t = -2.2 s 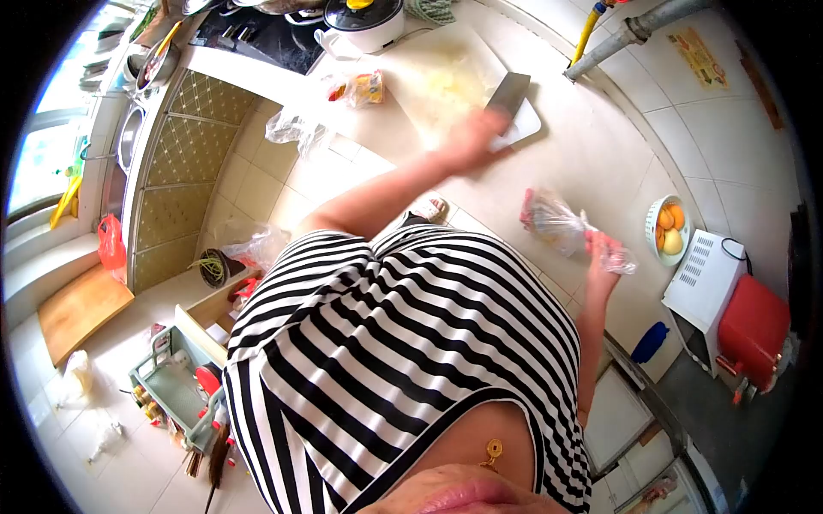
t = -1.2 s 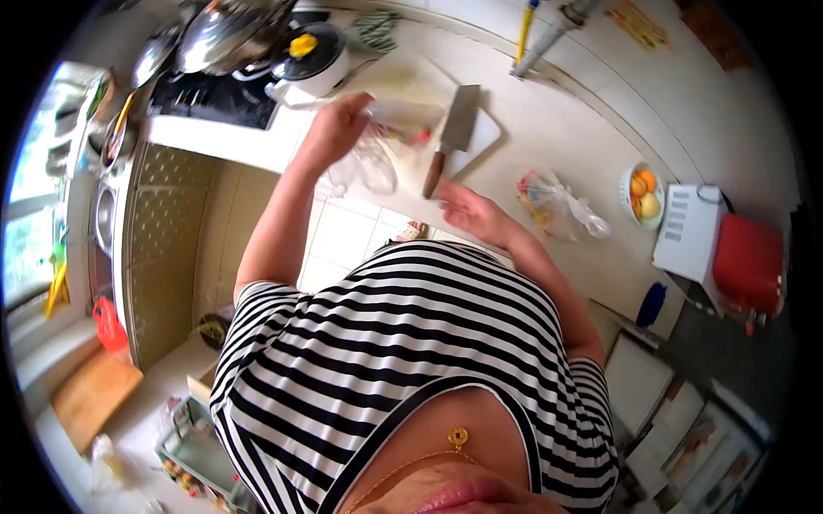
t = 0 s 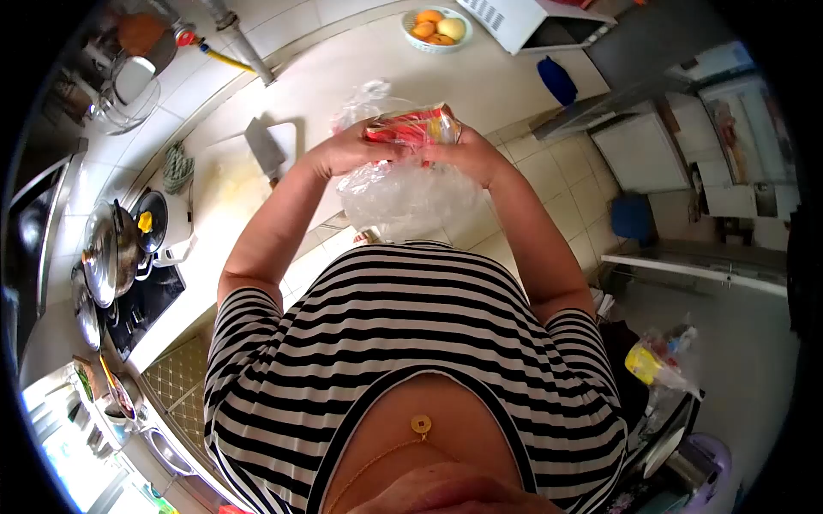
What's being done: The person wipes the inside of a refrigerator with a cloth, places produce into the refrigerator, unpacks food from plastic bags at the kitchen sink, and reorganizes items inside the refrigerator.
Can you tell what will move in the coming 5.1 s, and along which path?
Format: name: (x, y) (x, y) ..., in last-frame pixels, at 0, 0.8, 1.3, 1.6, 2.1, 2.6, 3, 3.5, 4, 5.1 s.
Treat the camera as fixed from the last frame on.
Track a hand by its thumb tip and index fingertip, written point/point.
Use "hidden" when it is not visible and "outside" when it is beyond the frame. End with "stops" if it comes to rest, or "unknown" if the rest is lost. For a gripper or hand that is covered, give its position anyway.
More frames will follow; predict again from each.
red and yellow food packet in clear plastic: (411, 130) (544, 158) (531, 170) (564, 224) (555, 175) (565, 243) (539, 184) (486, 109) (523, 143) (479, 138)
left hand: (407, 150)/(413, 119) (534, 167)/(535, 153) (514, 158)/(515, 149) (550, 223)/(559, 209) (532, 164)/(536, 153) (552, 233)/(562, 221) (532, 184)/(537, 171) (467, 107)/(468, 104) (500, 131)/(513, 124) (349, 149)/(312, 114)
right hand: (423, 149)/(417, 124) (519, 198)/(514, 178) (552, 230)/(554, 226) (588, 182)/(584, 179) (556, 228)/(557, 226) (575, 220)/(575, 216) (552, 190)/(534, 186) (491, 178)/(493, 178) (526, 131)/(526, 133) (483, 132)/(475, 131)

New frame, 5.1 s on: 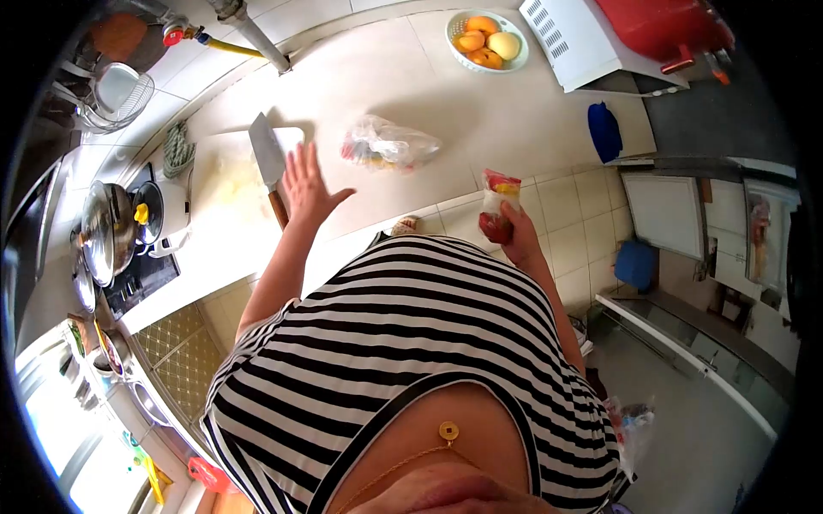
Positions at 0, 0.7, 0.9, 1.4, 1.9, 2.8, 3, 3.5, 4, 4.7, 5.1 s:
knotted clear plastic bag of food: (388, 144) (442, 123) (551, 159) (684, 249) (712, 244) (743, 212) (749, 212) (753, 196) (734, 194) (721, 184) (718, 181)
red and yellow food packet in clear plastic: (499, 206) (569, 221) (624, 236) (686, 282) (719, 274) (749, 235) (748, 224) (756, 216) (735, 194) (718, 190) (716, 184)
left hand: (354, 187)/(317, 142) (446, 120)/(439, 107) (546, 141)/(542, 133) (681, 254)/(680, 245) (710, 248)/(711, 242) (739, 216)/(740, 210) (746, 220)/(743, 207) (745, 219)/(746, 197) (733, 203)/(732, 181) (723, 204)/(718, 182) (720, 197)/(714, 176)
right hand: (505, 202)/(497, 194) (569, 220)/(560, 210) (618, 237)/(608, 223) (675, 283)/(672, 266) (712, 274)/(708, 262) (742, 233)/(742, 218) (739, 223)/(735, 213) (748, 217)/(745, 199) (756, 166)/(764, 161) unknown

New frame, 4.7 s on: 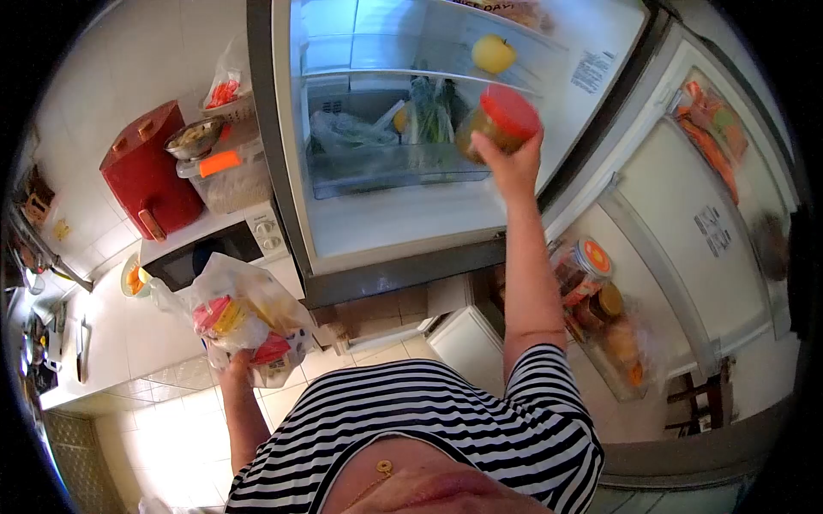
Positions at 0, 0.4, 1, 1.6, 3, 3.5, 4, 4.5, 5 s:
knotted clear plastic bag of food: (264, 315) (258, 313) (215, 342) (243, 339) (263, 300) stops
red and yellow food packet in clear plastic: (234, 328) (232, 322) (189, 349) (216, 325) (235, 293) (232, 301) stops
jar with red lid: (496, 125) (480, 52) (445, 37) stops
left hand: (245, 345)/(225, 318) (238, 338)/(219, 314) (195, 355)/(175, 342) (211, 328)/(203, 320) (275, 301)/(255, 292) (383, 300)/(371, 280) (480, 302)/(488, 287) (577, 333)/(597, 320) (578, 322)/(599, 312)
right hand: (471, 135)/(516, 112) (463, 50)/(503, 34) (422, 36)/(456, 18) (442, 99)/(476, 73) (676, 384)/(695, 376) (694, 347)/(714, 330) (693, 348)/(710, 329) stops

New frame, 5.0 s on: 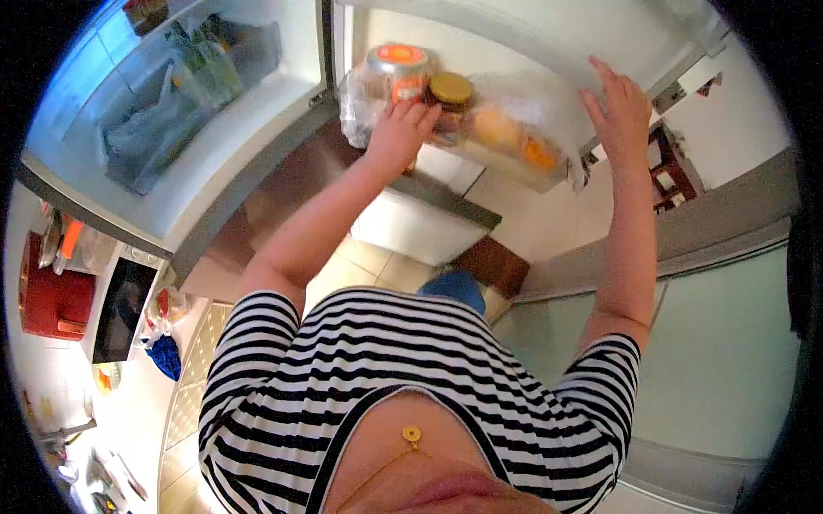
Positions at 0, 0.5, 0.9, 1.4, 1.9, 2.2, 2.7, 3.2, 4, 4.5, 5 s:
freezer door: (419, 224) (420, 216) (417, 217) (413, 221) (400, 239) (384, 250) (337, 263) (319, 237) stops
left hand: (422, 127)/(438, 104) (340, 293)/(344, 277) (319, 402)/(312, 397) (310, 400)/(305, 393) (298, 407)/(293, 400) (301, 407)/(296, 400) (303, 393)/(297, 384) (318, 342)/(311, 329) (507, 44)/outside (568, 64)/(582, 59) (563, 74)/(588, 61)
right hand: (586, 92)/(591, 56) (474, 221)/(468, 212) (467, 217)/(469, 205) (469, 230)/(468, 214) (450, 260)/(451, 242) (418, 286)/(416, 266) (349, 332)/(338, 316) (435, 267)/(433, 252) (650, 114)/(677, 113) (656, 79)/(668, 81) (655, 79)/(667, 81)

